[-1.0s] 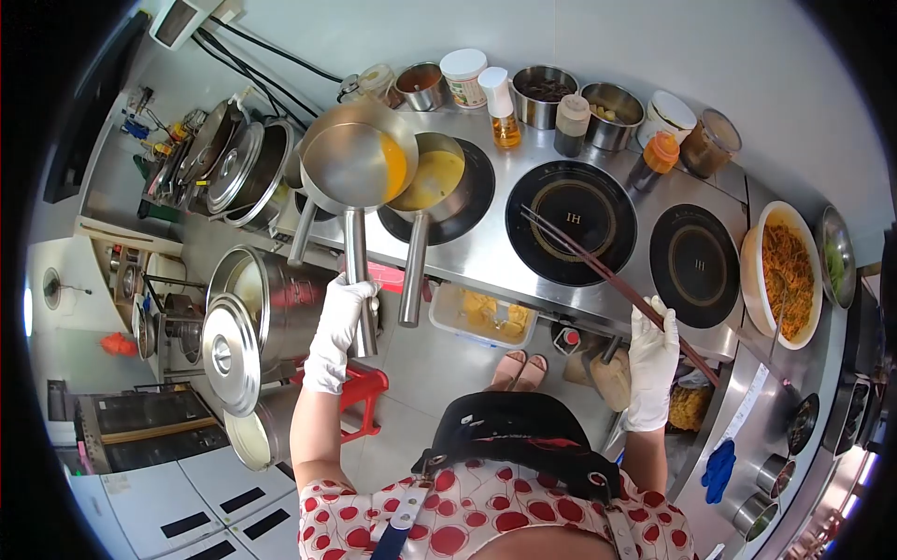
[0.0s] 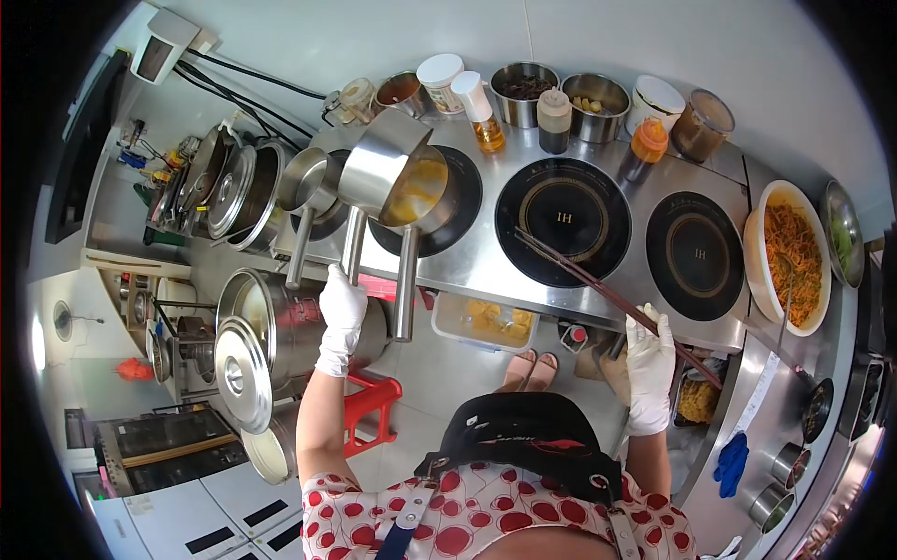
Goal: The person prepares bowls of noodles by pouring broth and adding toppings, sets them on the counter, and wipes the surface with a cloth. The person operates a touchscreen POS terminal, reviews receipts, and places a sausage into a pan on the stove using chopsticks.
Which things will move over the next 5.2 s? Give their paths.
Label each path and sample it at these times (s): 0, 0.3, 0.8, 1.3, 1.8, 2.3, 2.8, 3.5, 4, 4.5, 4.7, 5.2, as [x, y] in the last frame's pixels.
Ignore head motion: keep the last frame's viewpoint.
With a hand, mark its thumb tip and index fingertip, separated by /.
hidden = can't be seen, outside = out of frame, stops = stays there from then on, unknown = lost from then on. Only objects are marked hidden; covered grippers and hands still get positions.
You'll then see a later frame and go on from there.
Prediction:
steel saucepan with long handle: [381, 165] [377, 166] [438, 199] [561, 234] [659, 336] [701, 552] outside outside outside outside stops
pair of long brown chopsticks: [618, 300] [618, 303] [669, 309] [703, 317] outside outside outside outside hidden hidden hidden outside
left hand: [355, 283]/[340, 272] [353, 287]/[340, 276] [424, 350]/[433, 339] [521, 365]/[523, 358] [539, 436]/[551, 424] outside outside outside outside outside outside outside
right hand: [669, 318]/[649, 310] [669, 319]/[651, 312] [720, 348]/[709, 338] [747, 373]/[731, 354] outside outside unknown

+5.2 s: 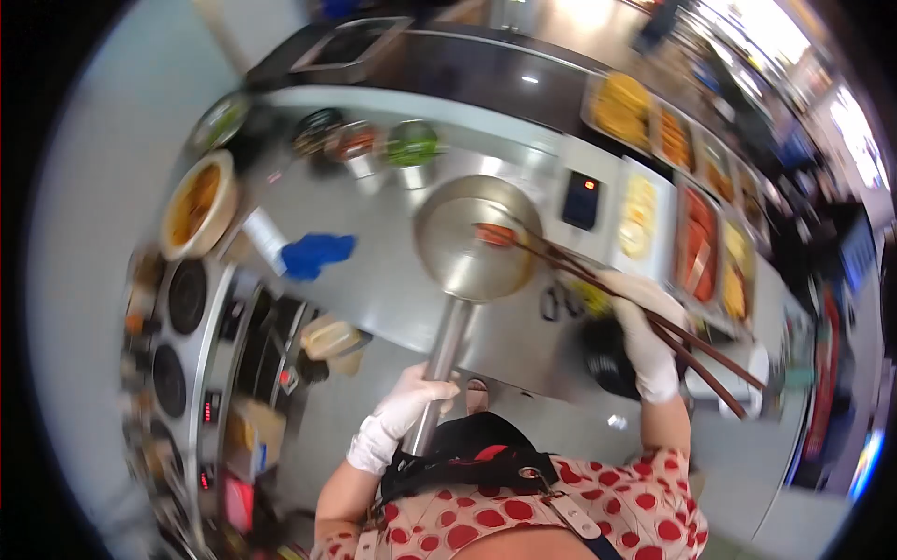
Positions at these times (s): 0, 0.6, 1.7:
steel saucepan with long handle: [478, 241] [202, 404] [152, 391]
pair of long brown chopsticks: [634, 308] [300, 325] [177, 337]
red sausage: [495, 234] [196, 392] [147, 379]
left hand: [455, 389]/[456, 378] [241, 495]/[244, 486] [195, 466]/[205, 460]
right hand: [620, 297]/[615, 284] [334, 330]/[320, 319] [172, 315]/[174, 318]

